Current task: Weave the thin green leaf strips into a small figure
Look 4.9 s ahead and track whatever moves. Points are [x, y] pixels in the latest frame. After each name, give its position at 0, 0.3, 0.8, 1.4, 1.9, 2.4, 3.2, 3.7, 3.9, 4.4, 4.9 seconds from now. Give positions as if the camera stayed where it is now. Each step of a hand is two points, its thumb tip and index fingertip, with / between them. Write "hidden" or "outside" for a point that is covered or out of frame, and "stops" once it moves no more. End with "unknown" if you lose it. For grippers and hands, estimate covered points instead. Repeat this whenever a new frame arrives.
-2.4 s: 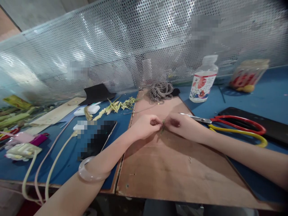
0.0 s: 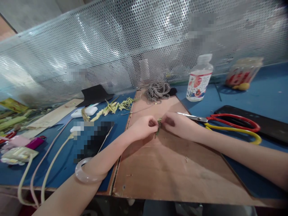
small woven green leaf figure: [159, 124] [159, 123] [160, 124] [159, 127] [159, 126] [160, 124] [158, 122] [158, 123] [158, 122] [158, 119] [157, 115]
left hand: [157, 128]/[158, 128] [156, 127]/[157, 126] [159, 126]/[159, 126] [158, 126]/[158, 126] [158, 127]/[157, 126] [160, 125]/[159, 127] [158, 125]/[157, 126] [157, 126]/[157, 126] [157, 126]/[157, 127] [157, 123]/[156, 125] [156, 118]/[155, 119]
right hand: [167, 125]/[164, 124] [164, 127]/[162, 127] [165, 127]/[163, 127] [165, 127]/[161, 126] [165, 128]/[163, 127] [165, 127]/[164, 127] [164, 124]/[162, 126] [164, 125]/[162, 127] [163, 125]/[162, 127] [163, 122]/[164, 126] [165, 115]/[164, 118]

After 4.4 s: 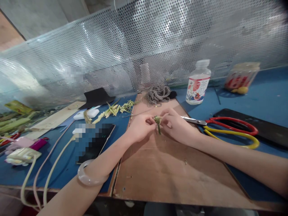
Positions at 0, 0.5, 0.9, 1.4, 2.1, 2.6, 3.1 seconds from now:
small woven green leaf figure: [158, 122] [157, 118] [158, 118] [159, 117] stops
left hand: [157, 125]/[156, 127] [156, 120]/[155, 122] [156, 120]/[155, 122] [157, 120]/[157, 121] [157, 118]/[157, 120] [158, 119]/[158, 120] [158, 120]/[160, 120]
right hand: [163, 124]/[164, 128] [165, 117]/[163, 121] [161, 120]/[160, 118] [162, 118]/[161, 119] [165, 115]/[159, 111] [164, 116]/[164, 116] [164, 116]/[159, 115]

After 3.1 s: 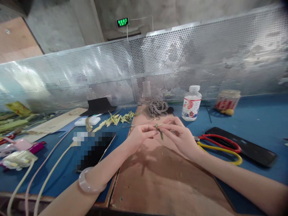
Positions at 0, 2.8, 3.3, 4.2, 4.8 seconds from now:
small woven green leaf figure: [159, 130] [159, 139] [159, 139] [162, 143] [162, 144]

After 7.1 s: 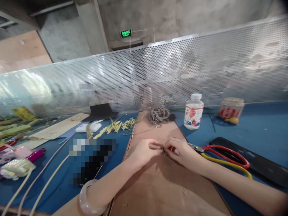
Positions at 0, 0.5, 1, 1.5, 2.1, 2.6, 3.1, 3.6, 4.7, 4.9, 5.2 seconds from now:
left hand: [163, 153]/[163, 147] [166, 152]/[163, 151] [164, 149]/[164, 150] [164, 152]/[164, 154] [165, 153]/[165, 155] [165, 151]/[162, 156] [164, 151]/[160, 158] [165, 151]/[164, 154] stops

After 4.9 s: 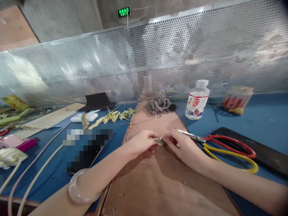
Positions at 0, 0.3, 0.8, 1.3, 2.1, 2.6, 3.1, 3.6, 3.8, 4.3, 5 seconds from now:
left hand: [165, 139]/[164, 143] [165, 142]/[163, 145] [166, 144]/[164, 145] [162, 142]/[160, 143] [162, 140]/[156, 135] [162, 139]/[158, 136] [159, 141]/[156, 137] [160, 143]/[160, 143] [160, 142]/[161, 141] [162, 141]/[162, 142] [162, 143]/[160, 143]

